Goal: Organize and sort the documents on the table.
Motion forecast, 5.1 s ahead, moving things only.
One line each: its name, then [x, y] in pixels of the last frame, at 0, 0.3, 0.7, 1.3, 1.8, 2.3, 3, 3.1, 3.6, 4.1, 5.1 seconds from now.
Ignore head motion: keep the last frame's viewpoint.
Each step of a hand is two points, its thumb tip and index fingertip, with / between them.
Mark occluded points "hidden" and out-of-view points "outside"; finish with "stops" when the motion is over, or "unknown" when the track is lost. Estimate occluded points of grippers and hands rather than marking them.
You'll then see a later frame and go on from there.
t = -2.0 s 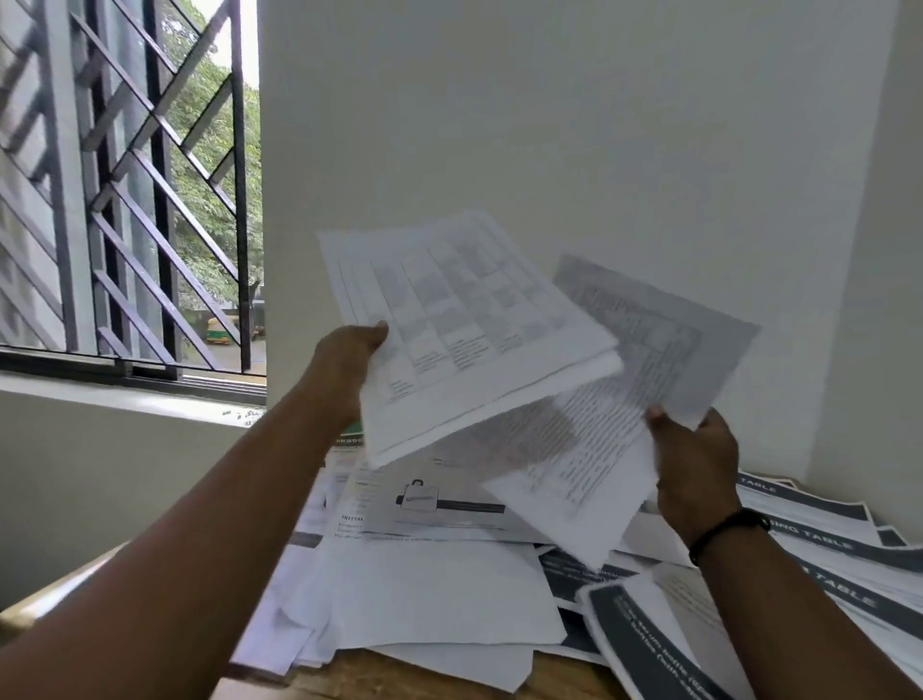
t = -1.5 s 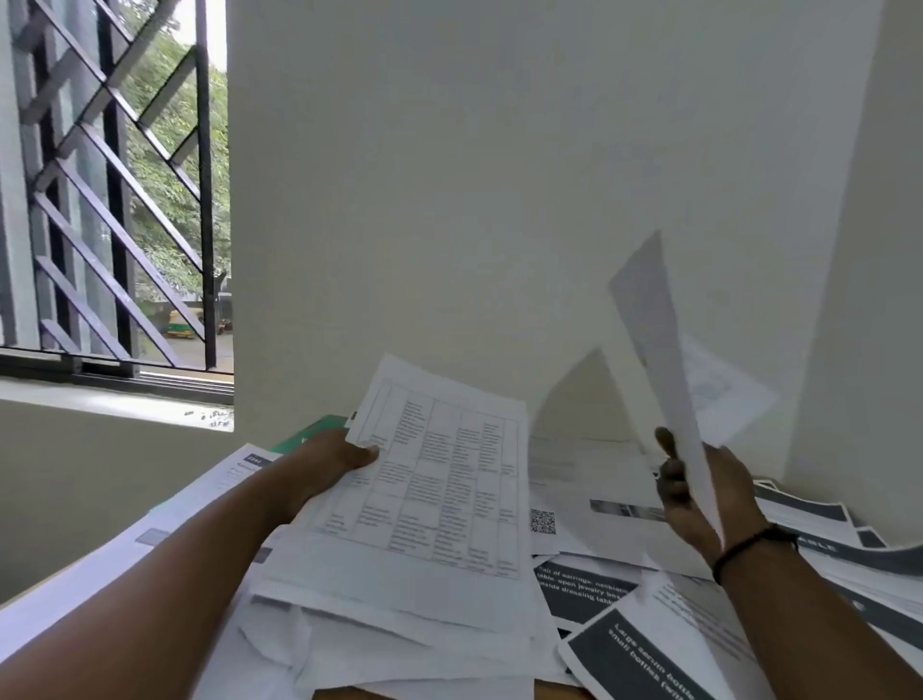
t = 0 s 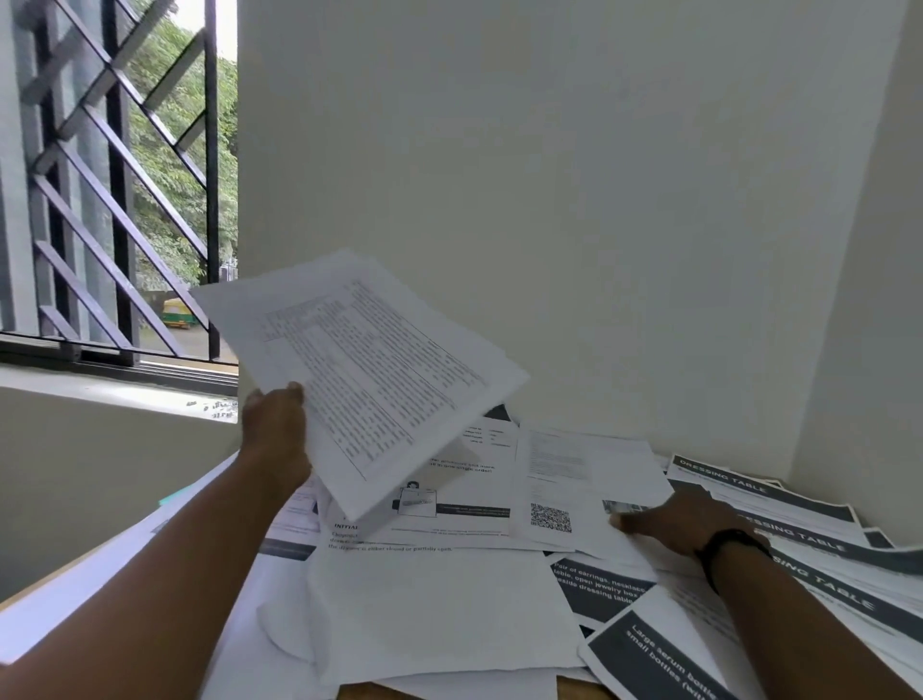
stack of white sheets with printed grid: [382, 378] [385, 390] [440, 454] [362, 565] hidden hidden hidden hidden hidden hidden hidden
sheet with dense text table: [361, 375] [374, 390] [418, 447] hidden hidden hidden hidden hidden hidden hidden hidden
sheet with QR code: [591, 494] [613, 488] [620, 377] [468, 484] [475, 488] [597, 414] [607, 452] [593, 475] [560, 511] [556, 523] hidden
Blinkit flyer: [447, 498] [447, 498] [447, 498] [447, 498] [447, 498] [447, 498] [440, 482] [433, 476] [429, 482] [437, 487] [530, 502]
left hand: [298, 389]/[297, 383] [308, 396]/[311, 394] [354, 425]/[361, 435] [403, 424]/[404, 442] [419, 440]/[416, 418] [420, 438]/[406, 457] [397, 495]/[363, 452] [402, 488]/[372, 456] [398, 464]/[376, 468] [417, 489]/[392, 499] [436, 439]/[426, 457]
right hand: [605, 520]/[653, 518] [669, 486]/[674, 498] [681, 424]/[675, 425] [552, 476]/[552, 477] [558, 482]/[540, 467] [631, 435]/[624, 443] [646, 465]/[655, 483] [637, 474]/[652, 489] [610, 497]/[612, 499] [601, 502]/[601, 496] [585, 461]/[588, 472]

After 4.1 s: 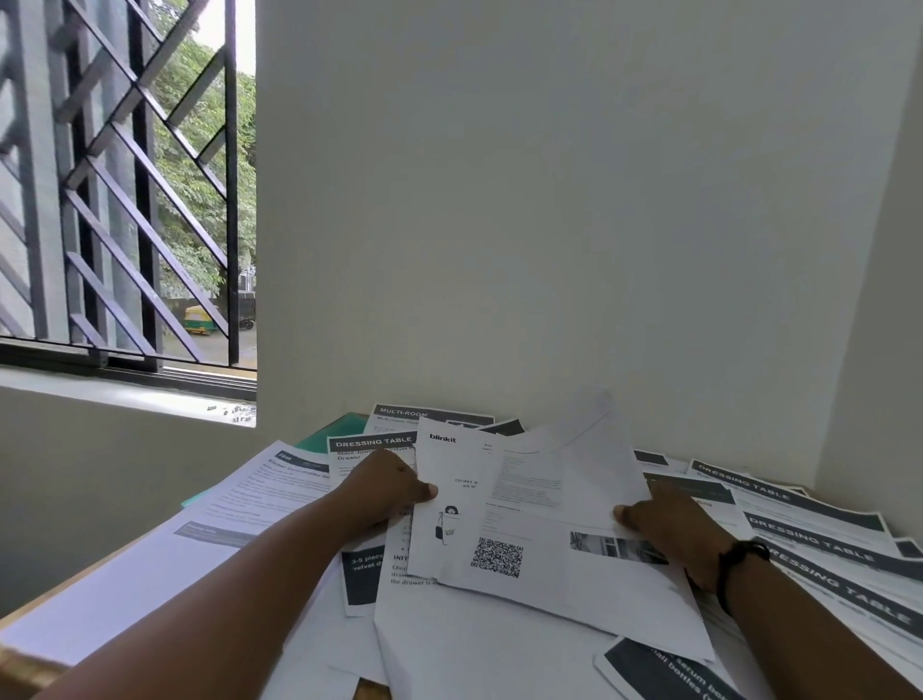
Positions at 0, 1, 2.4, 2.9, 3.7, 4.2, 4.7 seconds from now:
Blinkit flyer: [450, 491] [546, 506] [599, 491] hidden hidden hidden hidden
Task ID 2412 sheet: [483, 635] [483, 635] [478, 584] [485, 555] [498, 504] [514, 493] [606, 342]
left hand: [430, 493]/[406, 503] [450, 443]/[439, 460] [421, 527]/[393, 451] unknown
right hand: [616, 507]/[616, 502] [600, 465]/[603, 476] [656, 487]/[653, 489] unknown

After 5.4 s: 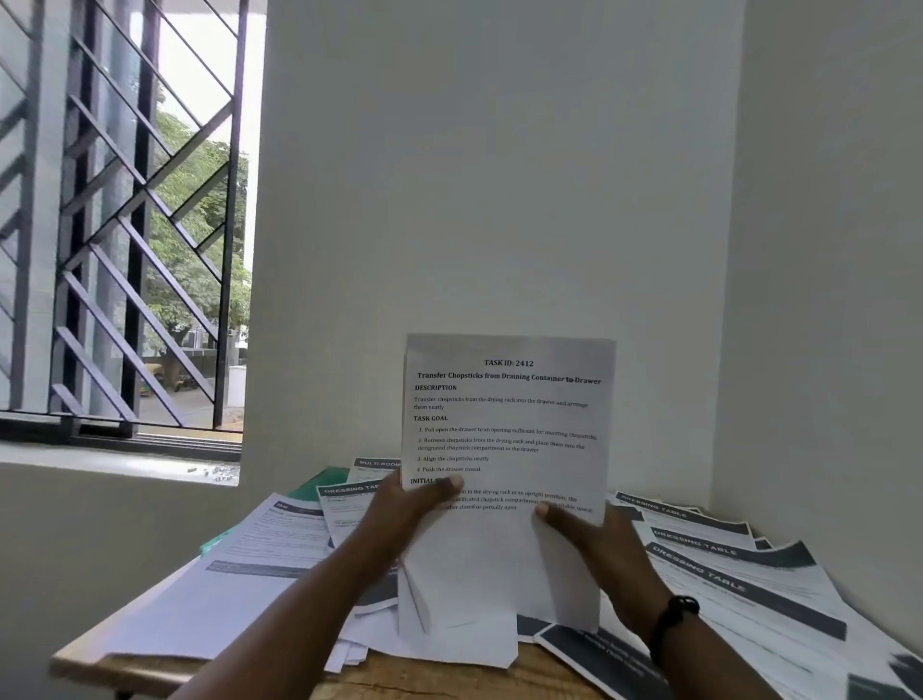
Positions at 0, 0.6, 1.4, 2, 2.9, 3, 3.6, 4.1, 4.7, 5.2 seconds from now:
Task ID 2412 sheet: [505, 483] [502, 466] [427, 441] [172, 527] [223, 493] [263, 478] [349, 504] [342, 500] [301, 510] [301, 510]
Dressing Table lipstick sheet: [431, 504] [431, 504] [431, 504] [431, 504] [431, 504] [431, 504] [431, 504] [431, 504] [431, 504] [481, 496]
Dressing Table jewelry sheet: [353, 520] [353, 520] [353, 520] [327, 523] [419, 509] [435, 514] [434, 508] [383, 511] [390, 516] [390, 516]
blank white sheet: [440, 639] [440, 639] [440, 639] [440, 639] [443, 578] [456, 581] [435, 586] [438, 616] stops
left hand: [466, 487]/[455, 472] [458, 562]/[458, 533] [337, 520]/[350, 484] [107, 568]/[103, 529] [166, 518]/[158, 483] [205, 510]/[199, 472] [287, 522]/[281, 502] [312, 492]/[250, 480] [378, 453]/[370, 460] [478, 507]/[481, 514]
right hand: [542, 508]/[547, 491] [525, 564]/[536, 548] [468, 508]/[471, 514] [297, 507]/[350, 519] [422, 485]/[420, 490] [438, 483]/[434, 486] [437, 501]/[442, 502] [372, 486]/[390, 510] [471, 433]/[470, 446] [494, 569]/[511, 544]

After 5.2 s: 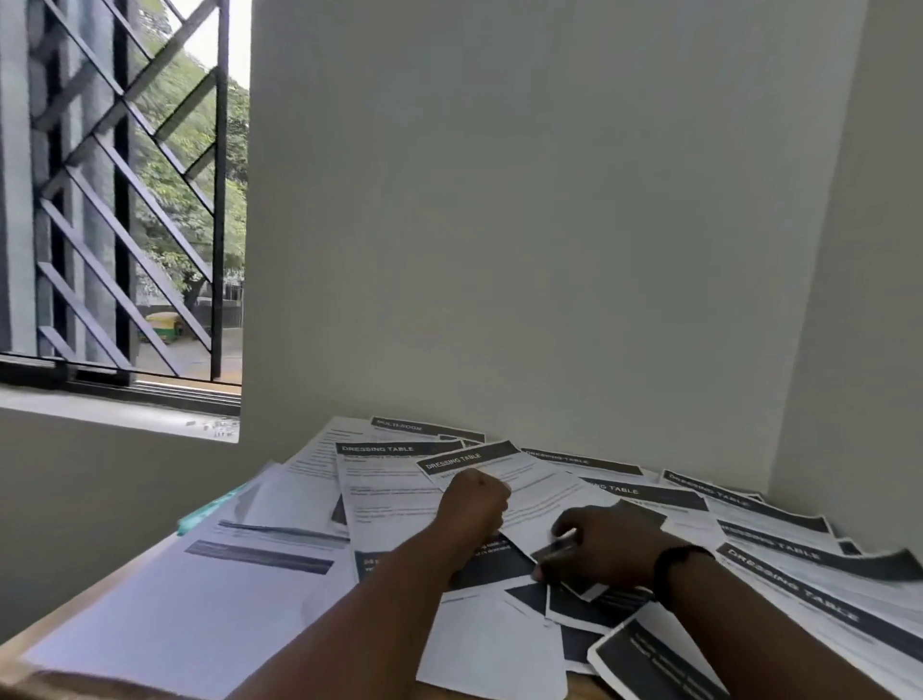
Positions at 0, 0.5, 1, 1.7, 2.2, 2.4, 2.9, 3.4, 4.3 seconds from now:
Dressing Table lipstick sheet: [534, 498] [545, 490] [571, 530] [592, 542] [588, 569] [591, 565] [592, 561] [598, 564] hidden
Dressing Table jewelry sheet: [397, 508] [397, 508] [397, 508] [397, 508] [415, 529] [411, 524] [412, 497] [468, 423] [544, 538]
left hand: [509, 490]/[512, 498] [495, 461]/[472, 464] [466, 483]/[463, 469] [470, 467]/[453, 452] [378, 472]/[332, 463] [366, 479]/[350, 474] [365, 409]/[374, 417] [377, 370]/[376, 378] [443, 441]/[423, 434]
right hand: [530, 569]/[548, 535] [562, 498]/[566, 511] [543, 491]/[542, 523] [602, 507]/[607, 512] [601, 532]/[623, 539] [599, 531]/[626, 535] [601, 525]/[615, 538] [605, 499]/[601, 500] [583, 511]/[573, 503]

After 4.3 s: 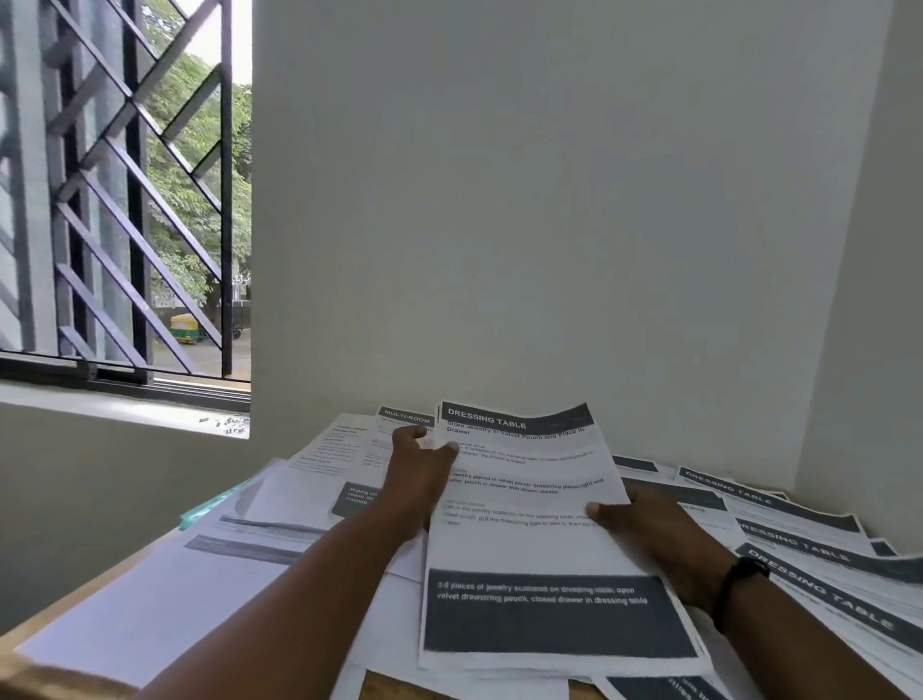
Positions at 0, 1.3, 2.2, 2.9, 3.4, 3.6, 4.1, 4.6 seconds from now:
Dressing Table jewelry sheet: [541, 534] [567, 524] [661, 581] hidden hidden hidden hidden hidden
Multi-Room sheet: [389, 462] [437, 337] [556, 480] [546, 501] [536, 527] [535, 535] [536, 549] [541, 549]
Dressing Table serum sheet: [808, 621] [808, 621] [808, 621] [808, 621] [808, 621] [808, 621] outside outside
left hand: [445, 434]/[425, 427] [360, 385]/[358, 384] [454, 469]/[460, 477] [479, 444]/[492, 459] [481, 491]/[487, 481] [485, 503]/[491, 490] [486, 516]/[494, 502] [487, 515]/[493, 501]
right hand: [590, 507]/[580, 498] [613, 507]/[606, 499] [649, 448]/[618, 452] [598, 472]/[588, 461] [682, 459]/[694, 477] [829, 583]/[870, 584] [901, 637]/outside outside

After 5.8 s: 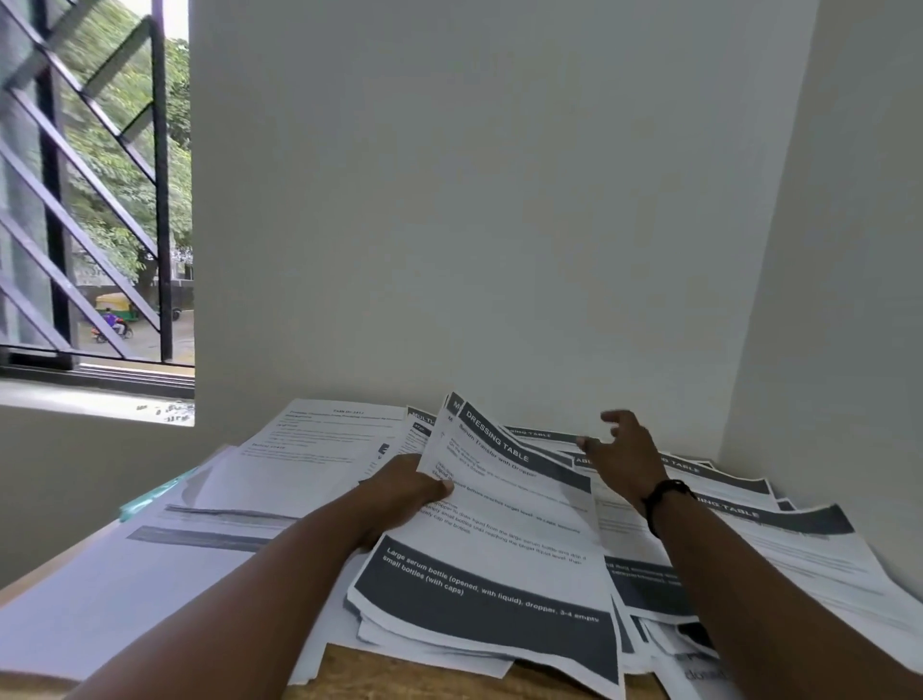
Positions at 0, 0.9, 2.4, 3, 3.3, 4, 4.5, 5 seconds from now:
Dressing Table serum sheet: [498, 541] [455, 494] [405, 516] hidden hidden hidden hidden hidden
Dressing Table earrings sheet: [635, 541] [626, 533] [528, 526] [475, 491] [447, 456] [462, 497] stops
Dressing Table instruction sheet: hidden [516, 446] [516, 446] [516, 446] [548, 486] [562, 508] [656, 434] [705, 411]
left hand: [454, 482]/[459, 474] [390, 462]/[400, 459] [423, 440]/[433, 471] [407, 460]/[413, 451] [382, 444]/[381, 433] [399, 478]/[403, 468] stops
right hand: [577, 445]/[596, 432] [640, 522]/[685, 513] [580, 484]/[585, 485] [569, 482]/[563, 495] [558, 487]/[587, 509] [569, 525]/[613, 487] [718, 433]/[747, 417] [744, 440]/[737, 454]

